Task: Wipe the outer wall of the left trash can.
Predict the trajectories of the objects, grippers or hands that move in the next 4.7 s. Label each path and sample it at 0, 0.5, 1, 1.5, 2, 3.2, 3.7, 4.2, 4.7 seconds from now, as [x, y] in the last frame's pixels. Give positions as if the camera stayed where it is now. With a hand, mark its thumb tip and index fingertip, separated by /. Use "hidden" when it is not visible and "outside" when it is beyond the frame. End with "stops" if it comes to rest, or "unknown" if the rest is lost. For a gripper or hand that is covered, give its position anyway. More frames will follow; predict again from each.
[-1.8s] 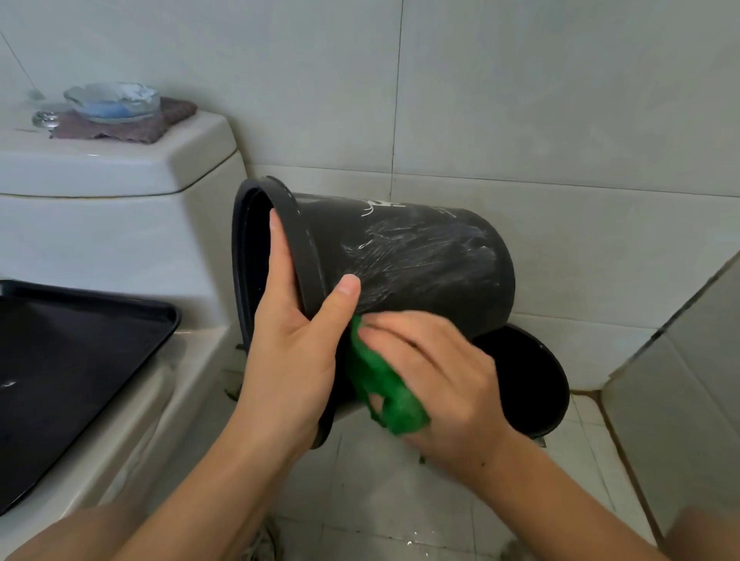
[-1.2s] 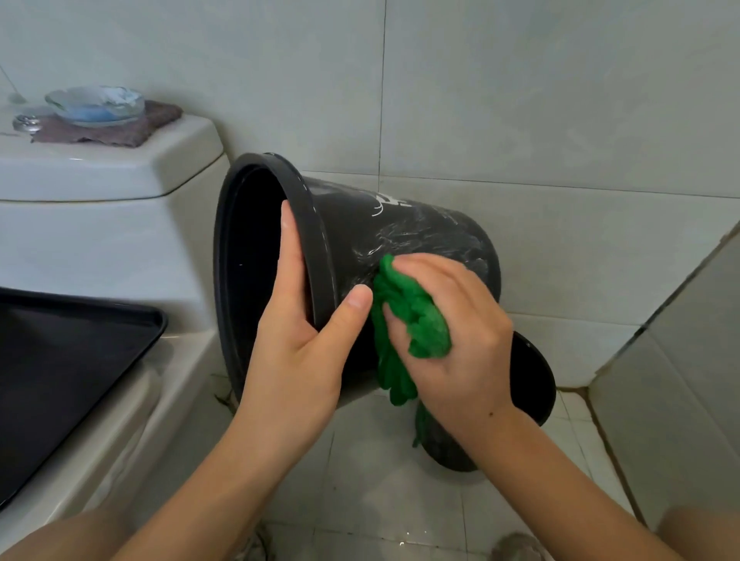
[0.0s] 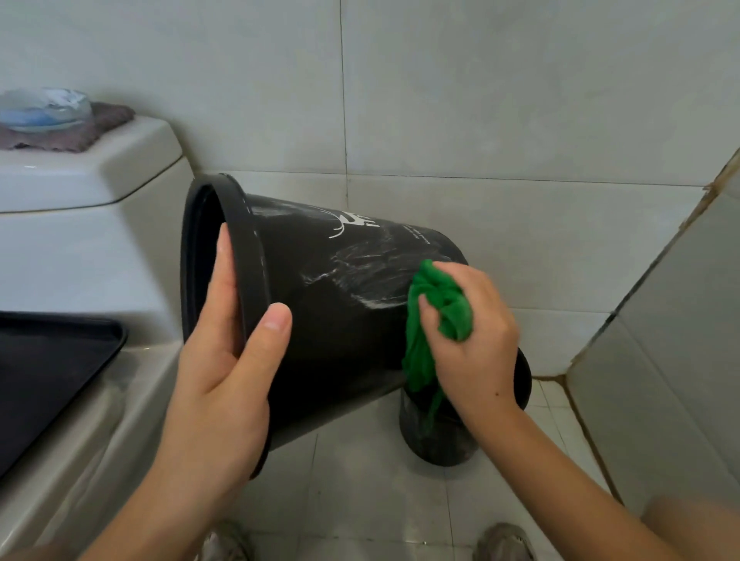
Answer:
black trash can with white deer logo: [330, 307] [324, 308] [321, 309] [333, 307] [320, 297] [335, 306] [327, 278] [320, 281] [327, 289]
green cloth: [430, 322] [399, 340] [459, 319] [368, 361] [421, 330] [504, 314] [499, 321] [486, 322] [482, 333]
left hand: [287, 312]/[246, 213] [310, 321]/[267, 219] [269, 310]/[239, 202] [315, 327]/[273, 228] [331, 332]/[282, 227] [253, 288]/[220, 190] [305, 326]/[270, 214] [232, 324]/[222, 271] [239, 298]/[216, 229]
right hand: [426, 297]/[432, 265] [394, 312]/[401, 284] [459, 290]/[465, 268] [363, 335]/[364, 295] [419, 299]/[420, 274] [500, 266]/[507, 258] [487, 277]/[482, 268] [480, 287]/[481, 268] [481, 296]/[485, 287]

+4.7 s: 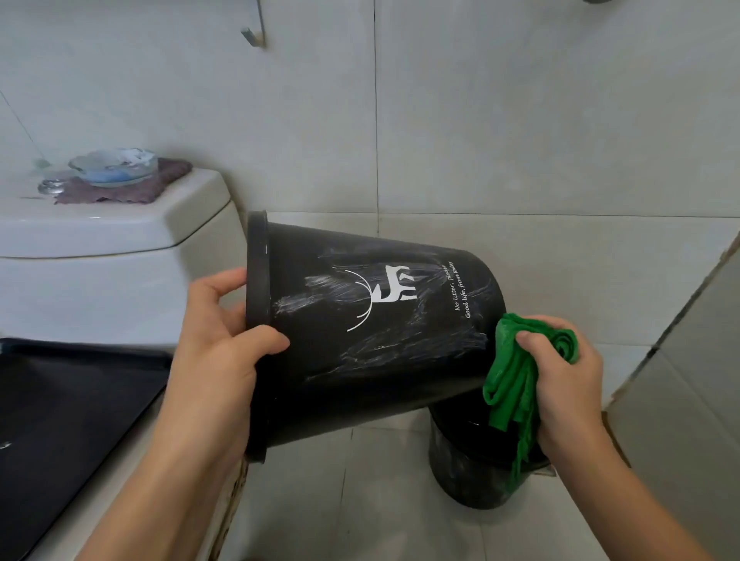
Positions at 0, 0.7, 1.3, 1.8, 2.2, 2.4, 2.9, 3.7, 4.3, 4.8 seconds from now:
black trash can with white deer logo: [370, 327] [355, 344] [364, 355] [365, 355] [364, 356] [362, 359] [367, 359] [360, 354] [349, 363] [346, 353]
green cloth: [520, 370] [514, 367] [487, 342] [476, 348] [437, 383] [453, 366] [443, 366] [419, 397] [457, 370] [476, 363]
left hand: [294, 338]/[277, 276] [332, 358]/[326, 272] [356, 359]/[335, 293] [353, 358]/[342, 287] [347, 347]/[339, 289] [359, 346]/[346, 283] [365, 340]/[349, 282] [345, 322]/[327, 279] [337, 342]/[326, 290] [323, 351]/[327, 291]
right hand: [517, 333]/[522, 325] [521, 323]/[525, 310] [484, 313]/[494, 293] [477, 316]/[480, 290] [429, 363]/[430, 326] [443, 342]/[447, 313] [433, 343]/[435, 314] [416, 372]/[416, 340] [458, 343]/[459, 317] [471, 336]/[471, 312]

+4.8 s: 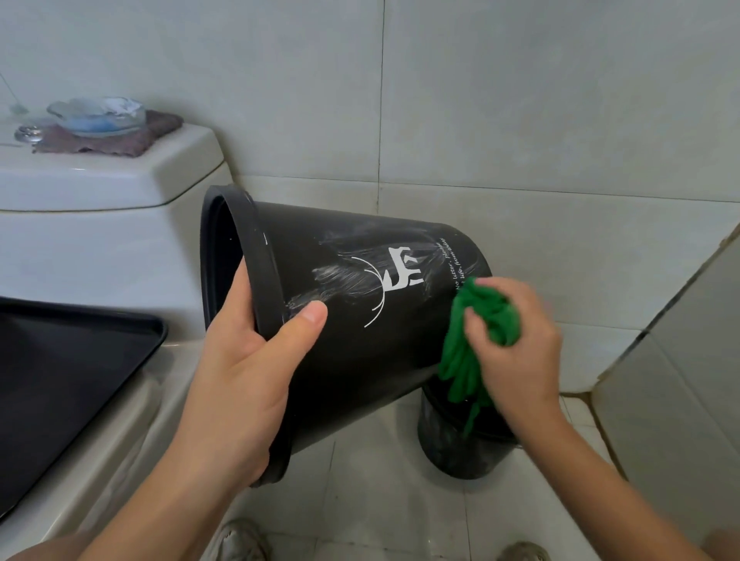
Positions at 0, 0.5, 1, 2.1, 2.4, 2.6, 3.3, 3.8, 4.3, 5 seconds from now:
black trash can with white deer logo: [345, 315] [346, 306] [348, 305] [351, 313] [355, 308] [348, 307] [369, 319] [374, 325] [362, 348] [378, 320]
green cloth: [474, 335] [489, 334] [490, 324] [477, 328] [479, 330] [488, 330] [423, 340] [414, 378] [404, 360] [382, 426]
left hand: [320, 312]/[326, 249] [327, 327]/[333, 247] [345, 342]/[346, 253] [361, 358]/[352, 256] [359, 356]/[357, 258] [374, 364]/[359, 255] [393, 376]/[378, 260] [403, 363]/[375, 269] [412, 360]/[391, 271] [374, 329]/[369, 261]
right hand: [471, 308]/[473, 283] [489, 296]/[490, 275] [492, 282]/[494, 264] [469, 292]/[474, 270] [477, 288]/[479, 267] [486, 287]/[488, 269] [403, 315]/[396, 276] [384, 352]/[378, 315] [377, 333]/[374, 296] [346, 419]/[350, 375]

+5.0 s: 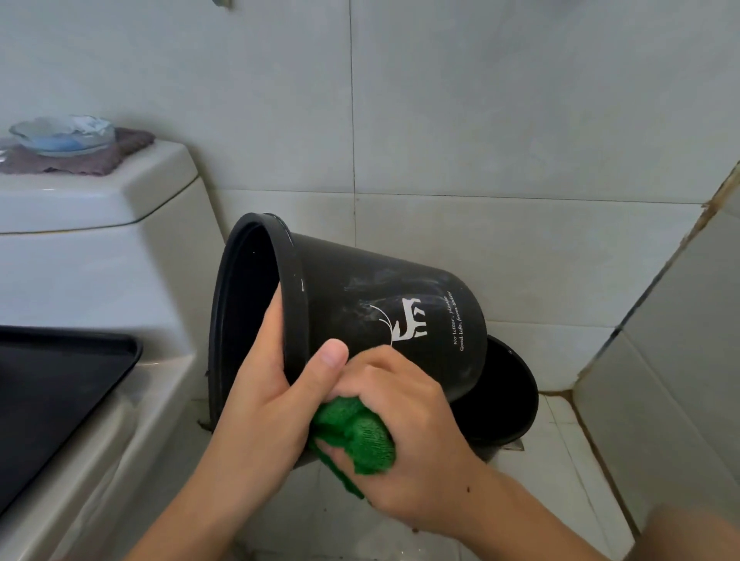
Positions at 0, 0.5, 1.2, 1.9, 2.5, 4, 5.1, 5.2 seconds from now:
black trash can with white deer logo: [345, 333] [320, 316] [323, 320] [328, 307] [349, 335] [325, 322] [331, 347] [337, 341]
green cloth: [353, 437] [422, 335] [474, 331] [470, 358] [478, 360] [472, 322] [429, 336] [388, 364]
left hand: [339, 343]/[336, 275] [340, 334]/[299, 253] [314, 352]/[310, 266] [265, 371]/[271, 315] [312, 308]/[320, 254] [331, 367]/[330, 269] [354, 362]/[347, 282] [354, 347]/[342, 277]
right hand: [318, 432]/[319, 389] [418, 303]/[429, 279] [476, 280]/[498, 262] [457, 317]/[472, 307] [473, 315]/[492, 308] [462, 280]/[468, 268] [418, 298]/[419, 279] [372, 331]/[373, 302]

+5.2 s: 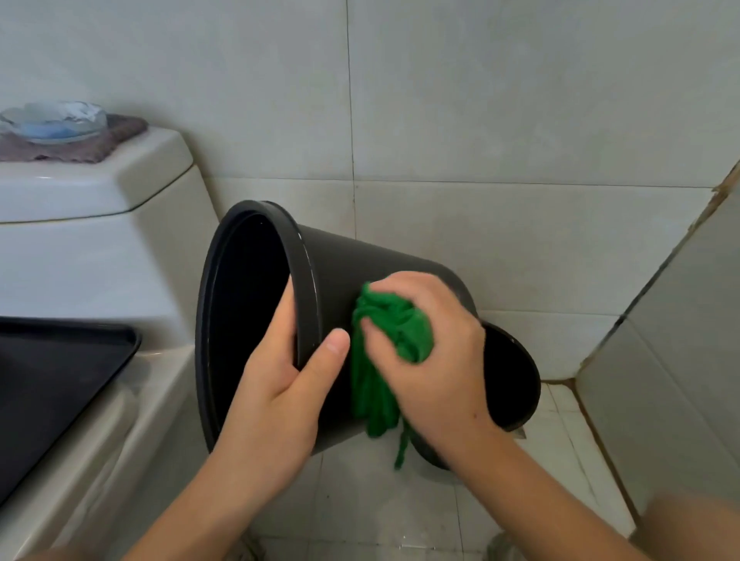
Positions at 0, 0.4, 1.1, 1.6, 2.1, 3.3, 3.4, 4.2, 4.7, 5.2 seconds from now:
black trash can with white deer logo: [332, 330] [321, 340] [335, 343] [334, 326] [316, 310] [344, 330] [346, 341] [348, 350] [358, 338] [327, 356]
green cloth: [385, 353] [405, 336] [374, 374] [355, 370] [467, 317] [366, 359] [367, 380] [360, 374] [370, 380] [387, 344]
left hand: [349, 335]/[337, 264] [354, 340]/[337, 264] [323, 328]/[327, 269] [319, 324]/[329, 266] [317, 330]/[324, 260] [341, 334]/[351, 273] [344, 334]/[354, 275] [332, 328]/[350, 277] [306, 316]/[336, 269] [339, 343]/[355, 275]
right hand: [369, 319]/[369, 290] [393, 302]/[395, 278] [360, 345]/[361, 317] [337, 331]/[342, 303] [461, 271]/[463, 259] [339, 331]/[338, 297] [338, 355]/[334, 322] [333, 343]/[335, 308] [354, 349]/[354, 318] [369, 315]/[370, 288]

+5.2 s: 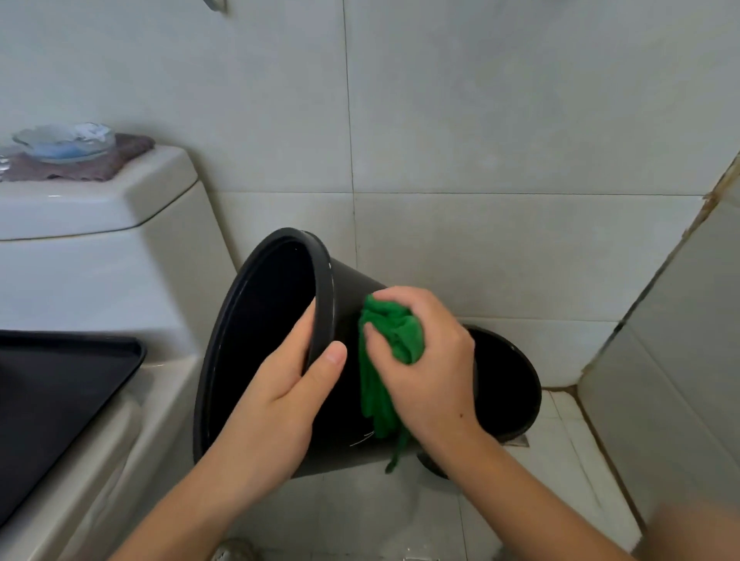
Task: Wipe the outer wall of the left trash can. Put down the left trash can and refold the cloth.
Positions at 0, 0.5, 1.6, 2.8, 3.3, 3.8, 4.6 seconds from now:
black trash can with white deer logo: [330, 364] [338, 353] [324, 371] [346, 395] stops
green cloth: [387, 353] [448, 367] [467, 376] [453, 348] [410, 374] [421, 371] [389, 340]
left hand: [341, 352]/[356, 286] [313, 350]/[318, 262] [345, 408]/[367, 365] [439, 379]/[444, 333] [368, 302]/[378, 311] [418, 359]/[407, 329] [311, 284]/[338, 298]
right hand: [370, 324]/[370, 299] [433, 319]/[438, 308] [451, 324]/[454, 318] [448, 297]/[442, 286] [420, 324]/[391, 316] [418, 330]/[413, 312] [455, 315]/[443, 306]

